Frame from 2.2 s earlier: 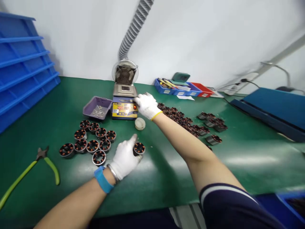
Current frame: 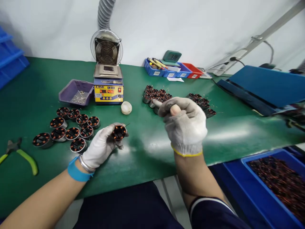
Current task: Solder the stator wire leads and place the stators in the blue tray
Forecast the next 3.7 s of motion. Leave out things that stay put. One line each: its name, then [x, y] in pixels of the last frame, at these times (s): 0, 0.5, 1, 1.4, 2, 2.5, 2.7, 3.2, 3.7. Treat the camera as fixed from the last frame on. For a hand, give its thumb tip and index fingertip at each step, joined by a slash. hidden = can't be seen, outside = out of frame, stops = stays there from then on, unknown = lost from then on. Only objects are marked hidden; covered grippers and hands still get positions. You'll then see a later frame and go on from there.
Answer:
copper-wound stator: [119, 133] [124, 140] [131, 133] [131, 134] [135, 131] [136, 106] [133, 104] [135, 100] hidden
left hand: [116, 123]/[124, 128] [124, 125]/[123, 123] [121, 132]/[117, 126] [116, 126]/[115, 128] [121, 132]/[117, 134] [127, 134]/[126, 136] [127, 135]/[127, 137] [128, 136]/[128, 137] [128, 138]/[129, 137]
right hand: [165, 108]/[160, 114] [128, 145]/[122, 131] [134, 137]/[128, 127] [134, 138]/[129, 126] [135, 136]/[134, 124] [137, 112]/[134, 101] [136, 111]/[132, 102] [139, 104]/[135, 103] unknown

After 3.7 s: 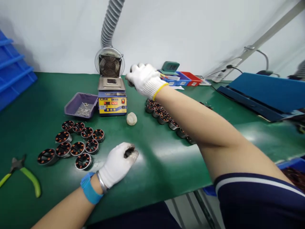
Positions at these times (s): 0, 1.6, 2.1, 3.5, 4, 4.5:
copper-wound stator: hidden hidden hidden [136, 175] [136, 173] [130, 152]
left hand: [134, 151]/[135, 150] [140, 168]/[135, 149] [132, 159]/[128, 143] [128, 142]/[135, 168] [132, 149]/[144, 165] [139, 156]/[125, 141]

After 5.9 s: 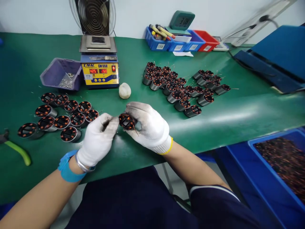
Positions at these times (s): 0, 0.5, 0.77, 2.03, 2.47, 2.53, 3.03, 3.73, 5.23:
copper-wound stator: [127, 122] [139, 87] [133, 87] [88, 13] [94, 20] [93, 23] [102, 43] [98, 112] [98, 112]
left hand: [114, 117]/[111, 125] [127, 131]/[126, 135] [127, 132]/[127, 133] [125, 127]/[114, 110] [125, 130]/[118, 114] [125, 131]/[118, 115] [126, 133]/[120, 117] [134, 142]/[133, 124] [102, 108]/[112, 118]
right hand: [127, 126]/[122, 112] [138, 95]/[136, 82] [135, 94]/[131, 84] [91, 17]/[90, 18] [92, 19]/[97, 9] [89, 20]/[97, 9] [91, 42]/[97, 41] [143, 85]/[149, 69] [122, 127]/[109, 114]

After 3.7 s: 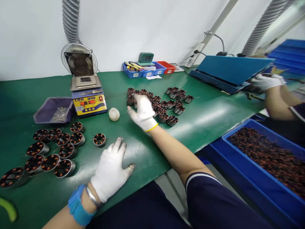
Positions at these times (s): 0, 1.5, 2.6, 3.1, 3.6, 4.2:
copper-wound stator: hidden [104, 150] [102, 161] [109, 156] [106, 145] [118, 140]
left hand: [129, 162]/[125, 144] [94, 135]/[105, 142] [80, 133]/[87, 145] [92, 134]/[100, 144] [116, 144]/[107, 133] [105, 143]/[103, 145]
right hand: [127, 109]/[129, 97] [114, 149]/[101, 140] [101, 145]/[102, 149] [104, 146]/[107, 151] [112, 153]/[107, 133] [120, 143]/[115, 131]

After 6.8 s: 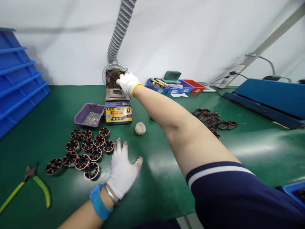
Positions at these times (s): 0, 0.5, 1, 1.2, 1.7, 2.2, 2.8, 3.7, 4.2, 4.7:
copper-wound stator: [120, 81] [119, 84] [127, 108] [127, 150] [106, 167] [105, 164] [106, 162] [101, 173] [106, 172] [111, 171]
copper-wound stator: [91, 171] [91, 171] [91, 171] [91, 171] [91, 171] [91, 173] [92, 174] [88, 181] hidden hidden
copper-wound stator: [54, 167] [54, 167] [54, 167] [54, 167] [54, 167] [69, 162] [71, 164] hidden hidden hidden
bunch of copper-wound stators: hidden hidden hidden hidden hidden hidden hidden [75, 174] [82, 174] hidden
left hand: [137, 157]/[125, 142] [142, 165]/[131, 146] [146, 173]/[137, 151] [152, 196]/[142, 169] [83, 192]/[46, 169] [93, 178]/[63, 156] [97, 183]/[73, 160] [98, 187]/[85, 170] [101, 186]/[88, 170] unknown
right hand: [125, 87]/[119, 84] [113, 83]/[119, 81] [124, 121]/[126, 114] [125, 160]/[122, 143] [108, 179]/[106, 143] [104, 178]/[101, 147] [101, 175]/[97, 148] [98, 186]/[96, 166] unknown

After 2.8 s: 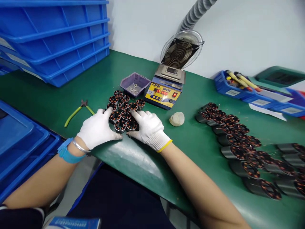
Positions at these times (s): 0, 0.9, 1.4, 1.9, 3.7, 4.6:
copper-wound stator: [132, 125] [126, 130] [130, 133] [133, 135] hidden [129, 135]
bunch of copper-wound stators: hidden [110, 118] [114, 122] outside hidden hidden
left hand: [121, 134]/[111, 110] [121, 136]/[116, 122] [123, 138]/[118, 122] outside unknown
right hand: [126, 132]/[130, 112] [122, 136]/[125, 124] unknown

